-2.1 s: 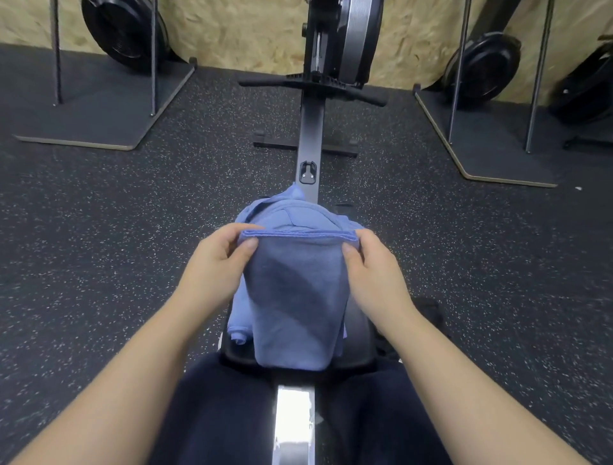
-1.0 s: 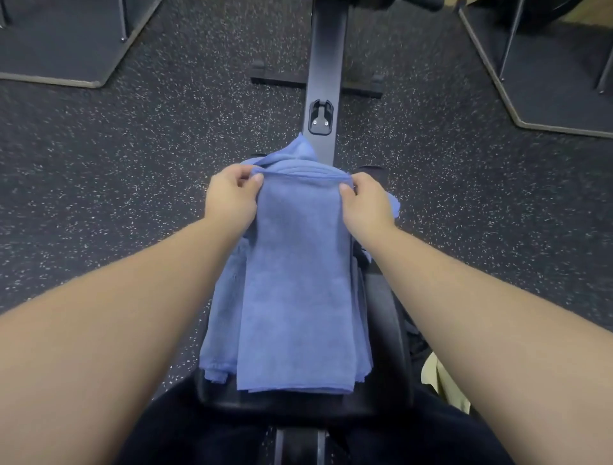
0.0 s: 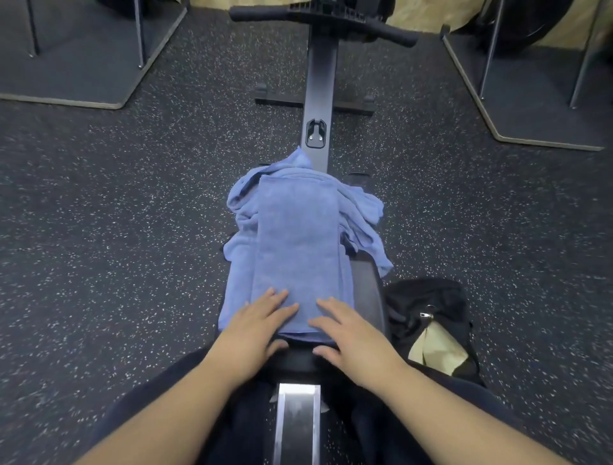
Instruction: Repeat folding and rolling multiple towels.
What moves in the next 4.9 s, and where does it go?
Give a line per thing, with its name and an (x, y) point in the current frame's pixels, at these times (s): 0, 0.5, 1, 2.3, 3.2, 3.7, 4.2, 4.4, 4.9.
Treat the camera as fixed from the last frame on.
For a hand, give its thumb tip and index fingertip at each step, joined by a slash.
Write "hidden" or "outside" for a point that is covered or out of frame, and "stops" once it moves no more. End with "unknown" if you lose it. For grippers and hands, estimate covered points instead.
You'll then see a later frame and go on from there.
blue microfiber towel: (298, 257) (297, 251) (298, 257) (296, 250) (297, 249) (298, 243) stops
left hand: (283, 353)/(295, 303) (272, 315)/(293, 309) (273, 350)/(282, 330) (266, 306)/(255, 307) (272, 317)/(271, 310) (271, 293)/(270, 297) (275, 283)/(272, 287) (272, 283)/(271, 288) (280, 300)/(282, 291)
right hand: (314, 357)/(311, 326) (340, 330)/(323, 324) (321, 360)/(325, 333) (322, 314)/(325, 309) (323, 332)/(320, 315) (335, 311)/(323, 297) (331, 300)/(321, 291) (329, 299)/(318, 285) (320, 300)/(312, 287)

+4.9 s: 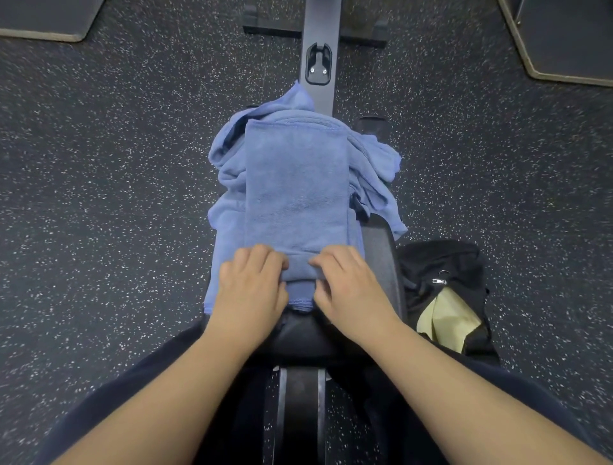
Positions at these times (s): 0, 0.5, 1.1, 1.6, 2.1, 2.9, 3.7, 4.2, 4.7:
blue microfiber towel: (297, 203) (297, 200) (297, 213) (297, 212) (297, 209) (297, 207) (300, 261) (299, 255) (299, 254)
left hand: (278, 280)/(279, 268) (272, 269)/(280, 251) (274, 256)/(283, 250) (264, 258)/(278, 253) (279, 270)/(286, 246) (271, 251)/(285, 235) (267, 304)/(294, 288) (285, 310)/(288, 276) (270, 289)/(282, 261)
right hand: (326, 279)/(316, 263) (329, 266)/(317, 247) (322, 256)/(317, 247) (330, 268)/(320, 263) (329, 272)/(320, 253) (332, 254)/(320, 236) (348, 313)/(311, 282) (345, 297)/(312, 265) (339, 287)/(311, 269)

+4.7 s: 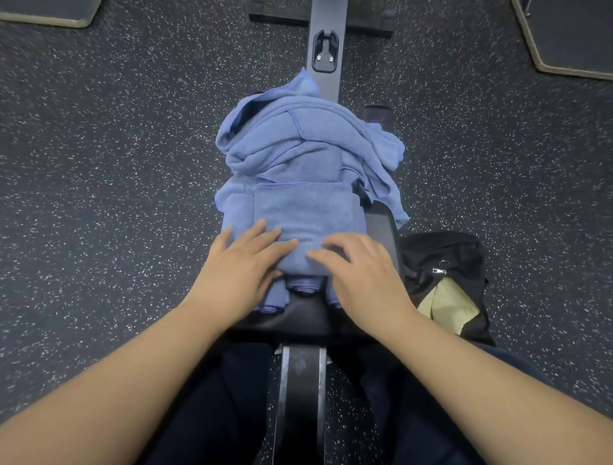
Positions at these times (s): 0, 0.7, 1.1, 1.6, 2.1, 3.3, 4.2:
blue microfiber towel: (304, 235) (303, 226) (305, 222) (305, 220) (308, 240) (304, 217) (296, 237)
left hand: (275, 269)/(287, 242) (284, 265)/(301, 230) (283, 264)/(294, 227) (283, 240)/(293, 211) (295, 249)/(300, 231) (284, 245)/(294, 199) (304, 285)/(316, 238)
right hand: (342, 267)/(315, 249) (337, 258)/(319, 230) (332, 247)/(317, 230) (330, 245)/(316, 219) (327, 254)/(319, 233) (320, 241)/(314, 206) (306, 273)/(329, 225)

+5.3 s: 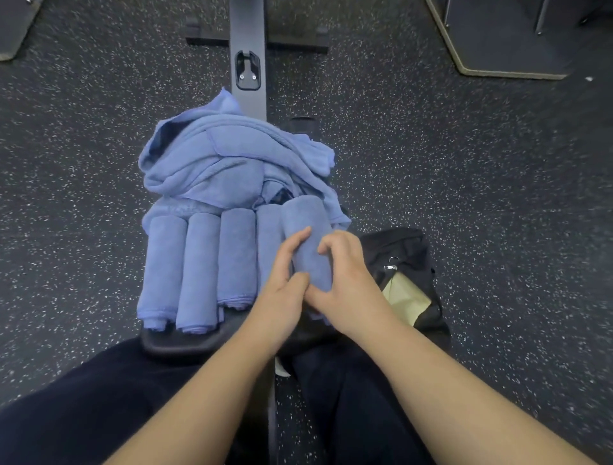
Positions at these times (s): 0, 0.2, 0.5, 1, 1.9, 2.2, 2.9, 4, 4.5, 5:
blue microfiber towel: (309, 244) (318, 239) (330, 234) (309, 244) (311, 260) stops
blue microfiber towel: (222, 140) (222, 140) (222, 140) (222, 140) (222, 140) (222, 140) (222, 140) (216, 143) (194, 114) (155, 97)
left hand: (302, 274)/(316, 231) (299, 264)/(310, 228) (276, 271)/(282, 240) (278, 275)/(276, 244) (237, 280)/(248, 252) (188, 268)/(183, 231) (204, 263)/(184, 228) (162, 138)/(158, 142) (135, 75)/(152, 70) unknown
right hand: (304, 286)/(316, 254) (305, 273)/(320, 247) (320, 265)/(331, 243) (297, 271)/(319, 228) (275, 260)/(299, 222) (238, 244)/(244, 205) (215, 167)/(227, 143) (224, 168)/(222, 145) (193, 116)/(201, 58) unknown

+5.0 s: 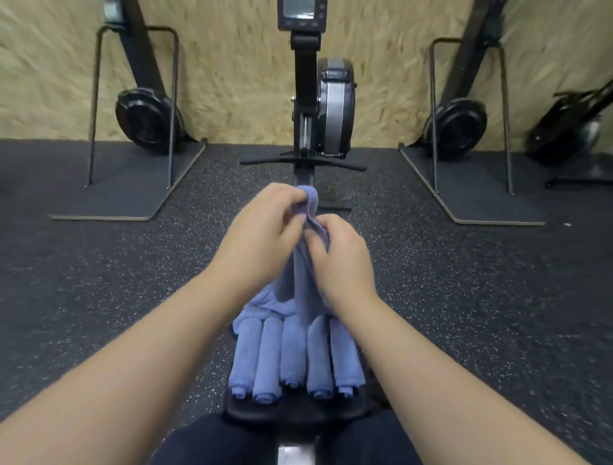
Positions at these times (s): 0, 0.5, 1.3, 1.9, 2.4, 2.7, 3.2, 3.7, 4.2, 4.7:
blue microfiber towel: (303, 268) (312, 297) outside outside outside outside outside outside outside outside
left hand: (299, 213)/(307, 208) (353, 132)/(394, 94) (280, 450)/outside outside unknown
right hand: (308, 223)/(307, 226) (353, 184)/(365, 160) unknown

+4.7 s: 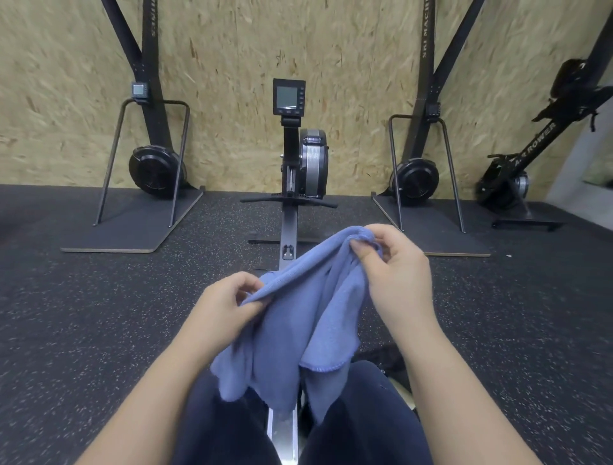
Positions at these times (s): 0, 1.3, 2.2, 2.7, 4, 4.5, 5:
blue microfiber towel: (299, 321) (308, 343) (298, 349) (296, 347) (291, 358) (282, 369) (281, 374)
left hand: (264, 302)/(266, 298) (296, 268)/(290, 274) (291, 256)/(300, 263) (294, 260)/(302, 249) (281, 259)/(283, 265) (302, 267)/(304, 248) (296, 267)/(297, 261)
right hand: (354, 242)/(351, 238) (320, 268)/(315, 257) (310, 277)/(314, 254) (310, 250)/(306, 256) (304, 270)/(307, 269) (307, 264)/(290, 264) (305, 269)/(281, 263)

